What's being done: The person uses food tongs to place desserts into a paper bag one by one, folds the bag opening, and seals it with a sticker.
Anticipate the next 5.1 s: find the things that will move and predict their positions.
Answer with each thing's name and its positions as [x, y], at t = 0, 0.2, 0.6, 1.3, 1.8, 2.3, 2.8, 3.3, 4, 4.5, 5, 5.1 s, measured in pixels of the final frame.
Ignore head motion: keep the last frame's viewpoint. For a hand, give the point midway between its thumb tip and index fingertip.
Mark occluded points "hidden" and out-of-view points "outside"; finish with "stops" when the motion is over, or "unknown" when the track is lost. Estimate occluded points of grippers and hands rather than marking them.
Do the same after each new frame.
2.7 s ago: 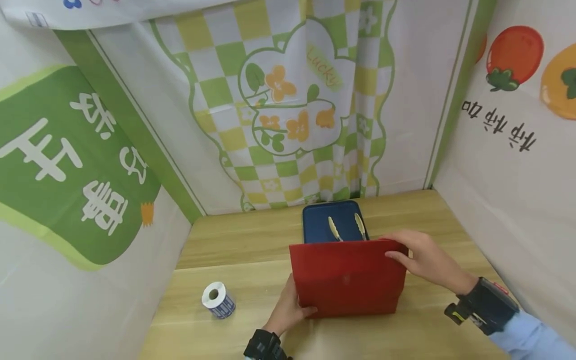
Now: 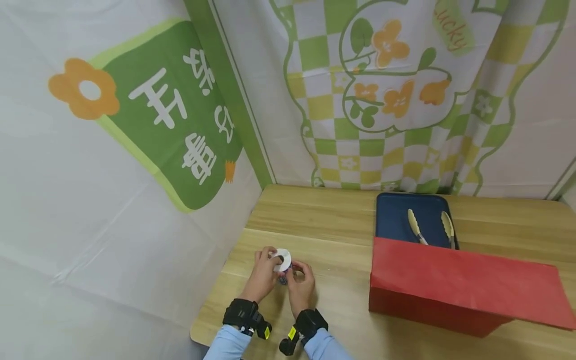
left hand: [276, 266] [276, 266] [277, 267] [276, 266] [277, 265] [276, 265] [278, 265] [277, 264] [276, 265] [278, 264] [296, 280] [300, 281]
right hand: [283, 263] [283, 263] [283, 264] [283, 264] [282, 264] [283, 262] [286, 263] [283, 263] [285, 267] [315, 273] stops

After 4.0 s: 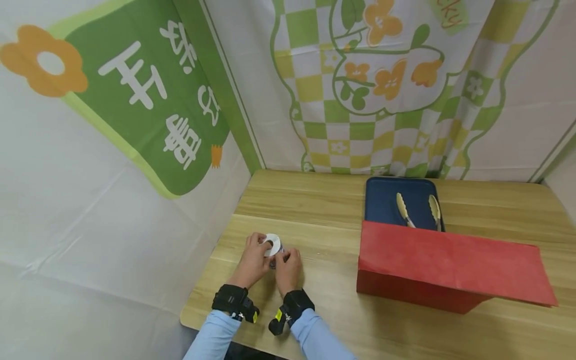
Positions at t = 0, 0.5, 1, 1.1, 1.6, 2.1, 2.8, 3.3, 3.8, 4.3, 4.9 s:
blue sticker: hidden [302, 260] [304, 259] [305, 261] [295, 264] [302, 271] [355, 296] [437, 290] [436, 266] stops
left hand: [265, 251] [267, 250] [285, 267] [289, 267] [287, 268] [290, 279] [320, 235] [412, 234] stops
right hand: [274, 253] [304, 259] [308, 259] [308, 259] [307, 254] [299, 261] [352, 293] [430, 279] [429, 259] [430, 248] [432, 250]

